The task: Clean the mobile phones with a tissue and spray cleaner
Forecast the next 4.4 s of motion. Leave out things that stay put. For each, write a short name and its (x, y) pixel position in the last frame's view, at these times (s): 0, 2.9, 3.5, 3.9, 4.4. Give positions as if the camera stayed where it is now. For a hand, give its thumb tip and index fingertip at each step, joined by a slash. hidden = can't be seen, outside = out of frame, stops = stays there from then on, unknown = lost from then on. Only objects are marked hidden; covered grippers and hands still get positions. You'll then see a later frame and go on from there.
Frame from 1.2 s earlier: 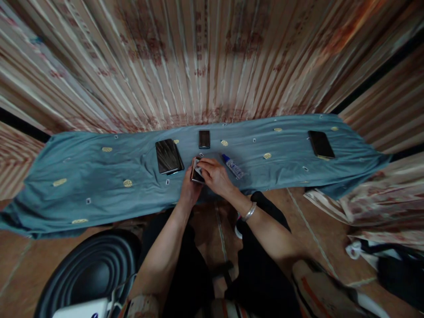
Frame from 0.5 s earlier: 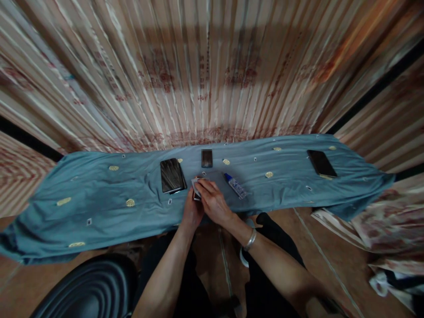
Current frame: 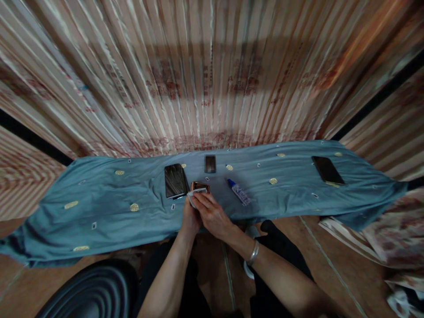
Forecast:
checkered flip phone with rose-gold edges: (201, 188) (206, 192) (205, 196) (206, 192) (204, 191)
white tissue: (193, 195) (205, 180) (208, 188) (212, 189) (213, 189)
left hand: (192, 194)/(198, 190) (202, 188)/(207, 184) (199, 190)/(206, 185) (199, 187)/(205, 183) (195, 188)/(199, 184)
right hand: (199, 209)/(186, 198) (207, 190)/(198, 182) (211, 188)/(204, 180) (214, 186)/(207, 181) (213, 182)/(210, 181)

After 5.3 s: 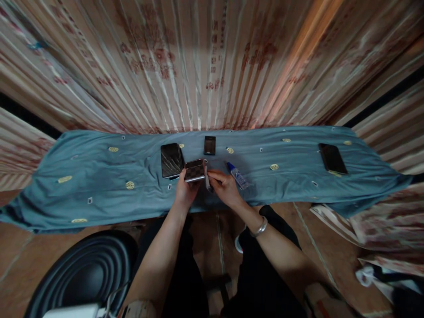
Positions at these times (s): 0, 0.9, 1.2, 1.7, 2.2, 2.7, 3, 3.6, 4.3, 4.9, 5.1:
checkered flip phone with rose-gold edges: (195, 170) (204, 171) (202, 171) (196, 168) (199, 164) (202, 166) (206, 169) (212, 180) (213, 186) (202, 170) (199, 170)
white tissue: (207, 176) (216, 172) (214, 174) (210, 178) (212, 178) (216, 175) (219, 170) (220, 170) (210, 171) (196, 176) (192, 177)
left hand: (186, 169)/(192, 163) (195, 168)/(202, 167) (194, 167)/(199, 167) (187, 166)/(194, 163) (192, 161)/(198, 159) (201, 167)/(201, 159) (194, 165)/(204, 164) (194, 169)/(211, 171) (206, 180)/(214, 177) (195, 174)/(198, 171) (192, 170)/(197, 171)
right hand: (209, 178)/(201, 176) (218, 170)/(210, 164) (215, 171)/(208, 170) (211, 177)/(204, 178) (209, 172)/(210, 170) (212, 168)/(212, 168) (216, 163)/(216, 164) (215, 166)/(214, 164) (209, 169)/(204, 170) (201, 185)/(188, 173) (199, 187)/(186, 178)

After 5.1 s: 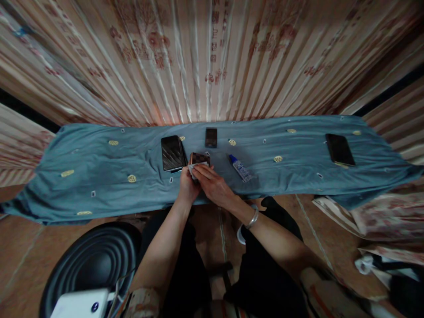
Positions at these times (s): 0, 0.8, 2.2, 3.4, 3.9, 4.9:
checkered flip phone with rose-gold edges: (200, 163) (200, 164) hidden (207, 172) (206, 175) (200, 173)
white tissue: (193, 170) (213, 167) (212, 165) (212, 167) (213, 172) (198, 160)
right hand: (201, 180)/(187, 171) (212, 161)/(211, 160) (219, 170)/(206, 163) (217, 166)/(206, 157) (217, 165)/(209, 164) (204, 176)/(193, 160)

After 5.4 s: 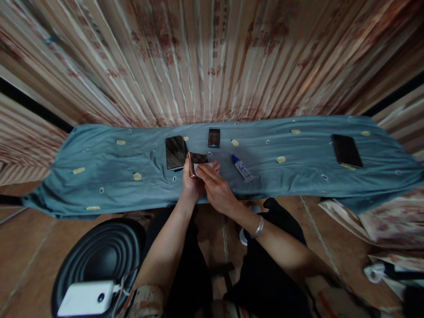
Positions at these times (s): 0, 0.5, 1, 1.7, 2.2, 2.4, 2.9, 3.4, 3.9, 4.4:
checkered flip phone with rose-gold edges: (198, 163) (198, 163) (202, 169) (198, 166) (204, 164) (208, 163) (210, 157) (214, 160) (219, 163) (208, 161)
white tissue: (199, 168) (196, 170) (206, 161) (206, 171) (202, 171) (203, 171) (211, 163) (219, 154) (225, 159) (220, 170)
left hand: (188, 159)/(209, 154) (190, 158)/(205, 159) (195, 161)/(205, 158) (188, 158)/(199, 158) (196, 157)/(205, 161) (200, 157)/(208, 164) (203, 157)/(215, 156) unknown
right hand: (205, 182)/(191, 169) (205, 184)/(191, 168) (210, 172)/(200, 156) (210, 178)/(199, 171) (205, 175)/(196, 172) (205, 175)/(196, 172) (213, 170)/(206, 163) (220, 154)/(214, 152) (226, 156)/(220, 153) (221, 168)/(214, 161)

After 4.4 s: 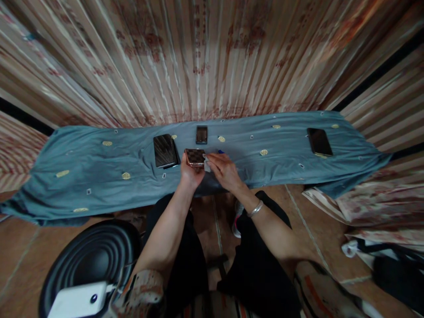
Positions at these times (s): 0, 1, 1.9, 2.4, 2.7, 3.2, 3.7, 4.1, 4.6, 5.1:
checkered flip phone with rose-gold edges: (195, 157) (188, 162) (185, 163) (182, 161) (184, 165) (187, 172) (173, 166) (169, 163) (179, 169) (189, 174)
white tissue: (207, 165) (195, 170) (189, 168) (180, 172) (176, 168) (185, 164) (180, 166) (168, 172) (181, 154) (184, 159)
left hand: (184, 152)/(196, 149) (177, 155)/(188, 153) (176, 158)/(186, 157) (172, 156)/(183, 158) unknown
right hand: (208, 163)/(201, 157) (196, 171)/(189, 165) (185, 172)/(183, 165) (183, 177)/(174, 165) (178, 173)/(169, 161) (183, 159)/(175, 156) (180, 167)/(172, 155) (172, 179)/(161, 163) (181, 164)/(176, 148) (185, 153)/(175, 156)

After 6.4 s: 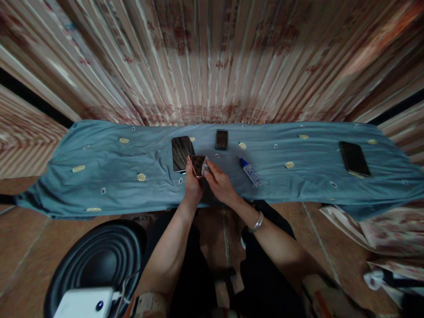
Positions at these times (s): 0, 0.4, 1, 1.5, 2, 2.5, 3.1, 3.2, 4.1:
checkered flip phone with rose-gold edges: (197, 166) (200, 166) (212, 161) (209, 164) (204, 166) (206, 167) (205, 169) (205, 169) (216, 175)
white tissue: (205, 166) (206, 172) (223, 169) (222, 176) (217, 180) (219, 173) (222, 170) (222, 172) (237, 161)
left hand: (189, 159)/(198, 157) (193, 161)/(198, 155) (197, 159)/(198, 155) (193, 158)/(206, 154) (187, 156)/(200, 151) (191, 157)/(200, 151) (190, 161)/(206, 156) (190, 162)/(207, 157) (200, 165)/(222, 165)
right hand: (204, 172)/(201, 159) (206, 185)/(204, 165) (214, 171)/(214, 157) (218, 165)/(217, 166) (211, 171)/(212, 174) (206, 179)/(208, 170) (210, 178)/(212, 163) (210, 178)/(211, 164) (228, 159)/(224, 161)

